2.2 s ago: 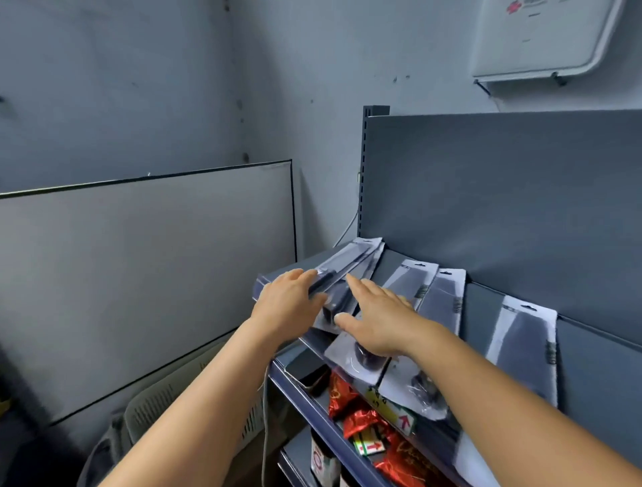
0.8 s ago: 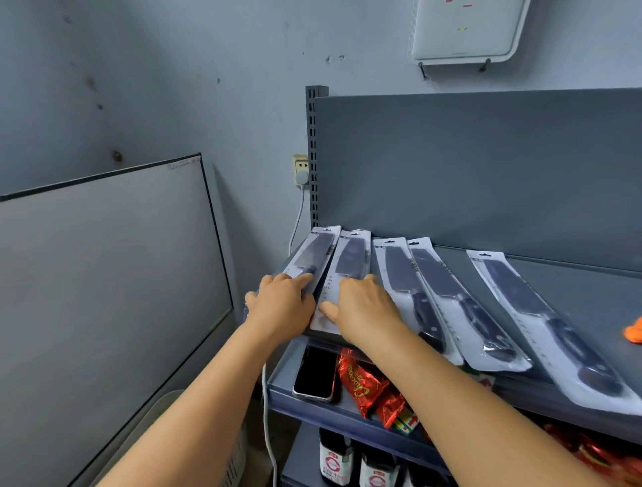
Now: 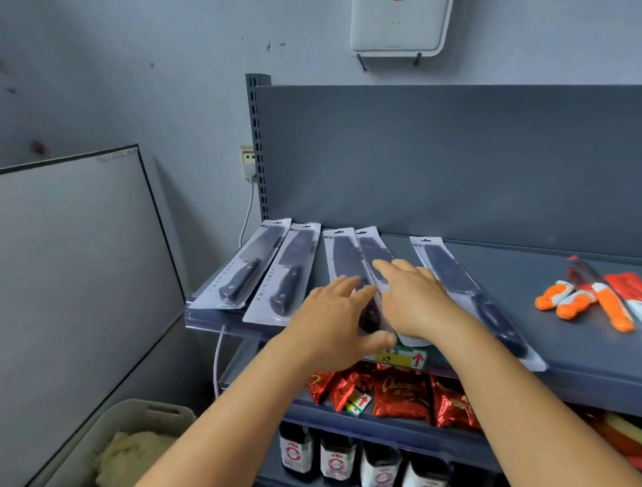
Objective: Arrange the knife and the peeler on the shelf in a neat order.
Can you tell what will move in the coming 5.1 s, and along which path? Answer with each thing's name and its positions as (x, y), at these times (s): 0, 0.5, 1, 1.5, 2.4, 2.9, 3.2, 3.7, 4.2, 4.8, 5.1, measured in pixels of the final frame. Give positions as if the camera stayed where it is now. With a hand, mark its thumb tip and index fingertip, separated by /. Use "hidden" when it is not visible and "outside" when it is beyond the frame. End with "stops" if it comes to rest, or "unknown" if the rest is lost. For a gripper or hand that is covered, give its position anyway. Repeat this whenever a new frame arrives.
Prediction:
packaged black-handled kitchen knife: (350, 276) (342, 275) (336, 274) (330, 275) stops
packaged black-handled kitchen knife: (385, 276) (389, 279) (382, 279) (372, 277) (373, 277) (376, 278) stops
packaged black-handled kitchen knife: (469, 296) (469, 296) (469, 296) (469, 296) (461, 294) (426, 286) stops
orange-handled curved knife: (558, 292) (558, 292) (558, 292) (558, 292) (558, 292) (558, 292) (558, 292) (558, 292) (573, 286) (536, 279) (524, 276)
orange-handled curved knife: (602, 291) (602, 291) (602, 291) (602, 291) (602, 291) (602, 291) (602, 291) (602, 291) outside outside outside
left hand: (394, 334)/(377, 277) (360, 341)/(371, 292) (344, 338)/(352, 297) (338, 339)/(347, 300) (427, 335)/(412, 292) (434, 325)/(420, 289) (437, 351)/(423, 301) (488, 311)/(479, 264) (597, 312)/(588, 279) (578, 295)/(569, 284) (554, 295)/(536, 302)
right hand: (389, 292)/(375, 253) (417, 309)/(400, 297) (400, 302)/(388, 297) (380, 299)/(382, 286) (464, 323)/(471, 301) (428, 304)/(443, 310) (420, 298)/(430, 302) (487, 291)/(489, 264) (615, 307)/(598, 276) (630, 304)/(614, 287) (581, 293)/(572, 292)

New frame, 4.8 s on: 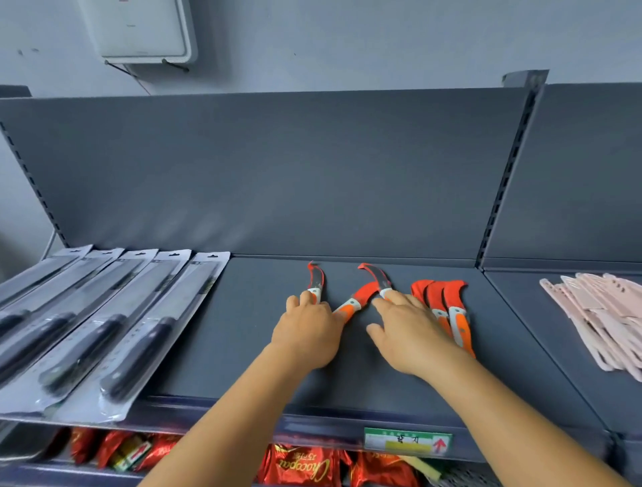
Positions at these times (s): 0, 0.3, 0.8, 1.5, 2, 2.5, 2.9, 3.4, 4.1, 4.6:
orange-handled curved knife: (315, 294) (305, 292) (301, 290) (301, 289) (305, 295) stops
orange-handled curved knife: (353, 304) (343, 309) (354, 294) (326, 294) (320, 291) (323, 291) (324, 290) (323, 298) stops
orange-handled curved knife: (387, 294) (352, 287) (352, 287) (352, 287) (344, 281) (333, 291) (338, 292) (345, 295) stops
orange-handled curved knife: (423, 306) (423, 306) (423, 306) (423, 306) (423, 306) (423, 306) (423, 306) (421, 312) (385, 297) (365, 295)
orange-handled curved knife: (440, 317) (440, 317) (440, 317) (440, 317) (440, 317) (440, 317) (440, 317) (441, 314) (430, 302) (404, 304)
orange-handled curved knife: (458, 318) (458, 318) (458, 318) (458, 318) (458, 318) (458, 318) (458, 318) (461, 311) (480, 316) (480, 316)
left hand: (331, 311)/(339, 298) (315, 313)/(305, 320) (303, 308)/(304, 310) (303, 301)/(312, 291) (332, 320)/(332, 289) (336, 322)/(338, 302) (343, 324)/(336, 283) (446, 355)/(435, 331) (390, 315)/(392, 292) (381, 313)/(372, 296)
right hand: (367, 318)/(371, 298) (325, 311)/(335, 307) (356, 305)/(358, 295) (321, 291)/(327, 299) (369, 298)/(362, 281) (338, 298)/(341, 285) (336, 292)/(348, 288) (441, 326)/(439, 329) (457, 311)/(448, 308) (416, 306)/(407, 302)

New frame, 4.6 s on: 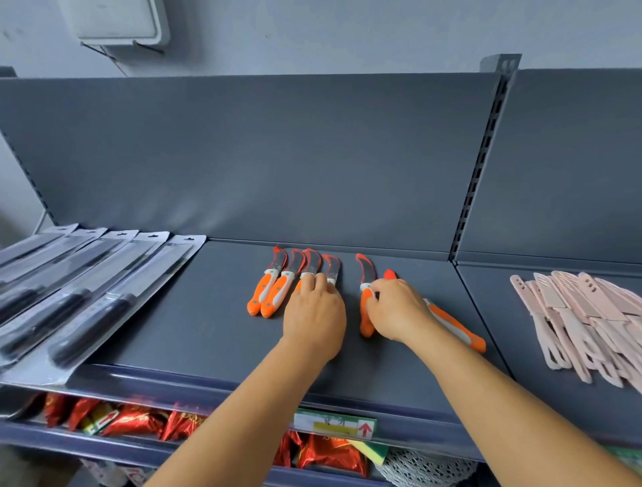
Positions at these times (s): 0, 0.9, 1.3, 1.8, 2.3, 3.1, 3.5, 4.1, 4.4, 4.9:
orange-handled curved knife: (367, 293) (345, 283) (340, 285) (341, 282) (342, 282) (339, 282) (339, 281) (341, 286) stops
orange-handled curved knife: (435, 312) (435, 312) (435, 312) (398, 294) (363, 292) (357, 288) stops
pink sheathed fruit knife: hidden hidden hidden hidden hidden hidden hidden (550, 308) (549, 314) (526, 310)
left hand: (335, 300)/(330, 284) (328, 310)/(335, 277) (353, 321)/(354, 282) (358, 319)/(357, 285) (346, 310)/(351, 277) (344, 307)/(351, 286) (348, 306)/(357, 283) (534, 325)/(531, 283) (587, 353)/(565, 326) (551, 338)/(523, 325)
right hand: (371, 295)/(366, 291) (343, 315)/(346, 306) (368, 301)/(363, 270) (401, 299)/(399, 289) (358, 310)/(362, 303) (348, 317)/(347, 284) (345, 313)/(351, 277) (533, 314)/(537, 273) (588, 336)/(570, 297) (558, 336)/(546, 306)

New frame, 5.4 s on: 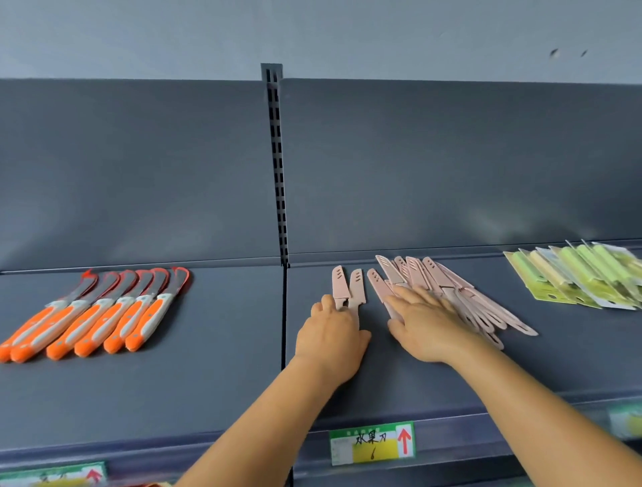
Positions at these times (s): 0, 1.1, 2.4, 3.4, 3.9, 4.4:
pink sheathed fruit knife: (341, 299) (310, 292) (302, 301) stops
pink sheathed fruit knife: (355, 301) (353, 295) (319, 298) stops
pink sheathed fruit knife: hidden (385, 295) (385, 295) (389, 304) (369, 302) (351, 293)
pink sheathed fruit knife: (398, 284) (398, 284) (398, 284) (393, 289) (387, 289) (380, 288)
left hand: (365, 324)/(347, 318) (297, 314)/(306, 289) (313, 319)/(311, 319) (410, 326)/(407, 310) (383, 321)/(368, 311) (348, 319)/(356, 287)
right hand: (389, 313)/(383, 290) (357, 318)/(354, 303) (323, 313)/(332, 315) (414, 306)/(403, 294) (388, 306)/(392, 307) (387, 303)/(389, 309)

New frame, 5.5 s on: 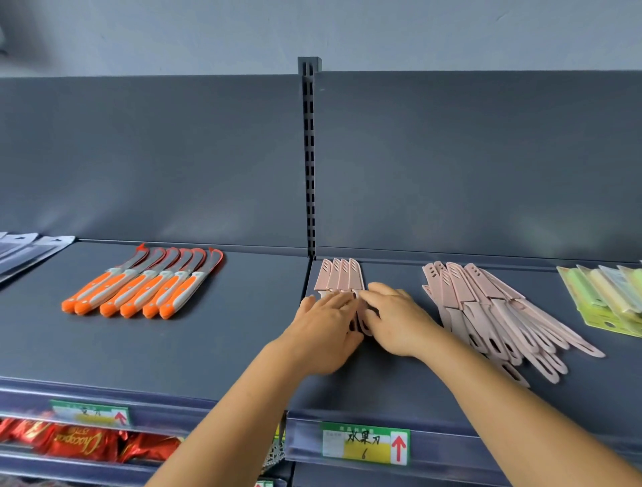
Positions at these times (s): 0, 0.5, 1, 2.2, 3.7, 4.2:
pink sheathed fruit knife: hidden hidden (443, 302) (373, 291) (364, 293) (366, 294)
pink sheathed fruit knife: hidden hidden hidden (422, 294) (376, 293) (374, 292)
pink sheathed fruit knife: hidden hidden hidden (452, 306) (408, 287) (392, 291)
left hand: (360, 325)/(361, 302) (390, 319)/(388, 281) (458, 327)/(448, 320) (368, 312)/(376, 319) (404, 324)/(397, 296) (391, 323)/(388, 298)
right hand: (363, 304)/(356, 290) (386, 298)/(388, 276) (468, 317)/(471, 307) (478, 312)/(474, 307) (425, 303)/(421, 300) (400, 292)/(412, 316)

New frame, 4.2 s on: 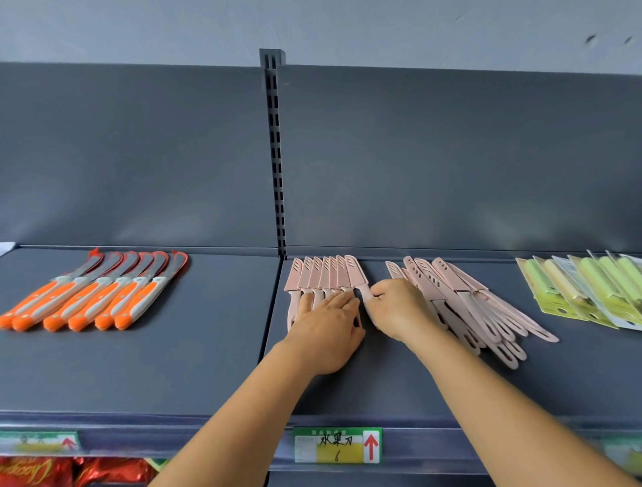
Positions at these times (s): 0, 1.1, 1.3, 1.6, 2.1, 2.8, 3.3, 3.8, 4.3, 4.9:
pink sheathed fruit knife: hidden (409, 293) (409, 289) (401, 289) (394, 293) (373, 290) (371, 292) stops
pink sheathed fruit knife: hidden hidden (476, 336) (476, 336) (476, 336) (437, 315) (417, 310) (413, 309) (412, 300) (406, 291)
left hand: (363, 321)/(359, 295) (426, 328)/(421, 305) (434, 309)/(424, 307) (414, 309)/(405, 298) (391, 319)/(389, 305) (376, 307)/(373, 299) (385, 314)/(379, 310) (390, 312)/(379, 300) (386, 315)/(377, 301) (387, 318)/(381, 307)
right hand: (371, 289)/(382, 313) (433, 306)/(429, 298) (442, 306)/(438, 312) (451, 317)/(438, 306) (425, 314)/(424, 306) (428, 326)/(420, 322) (402, 310)/(399, 312) (401, 322)/(386, 305) (389, 321)/(396, 314) (410, 310)/(404, 305)

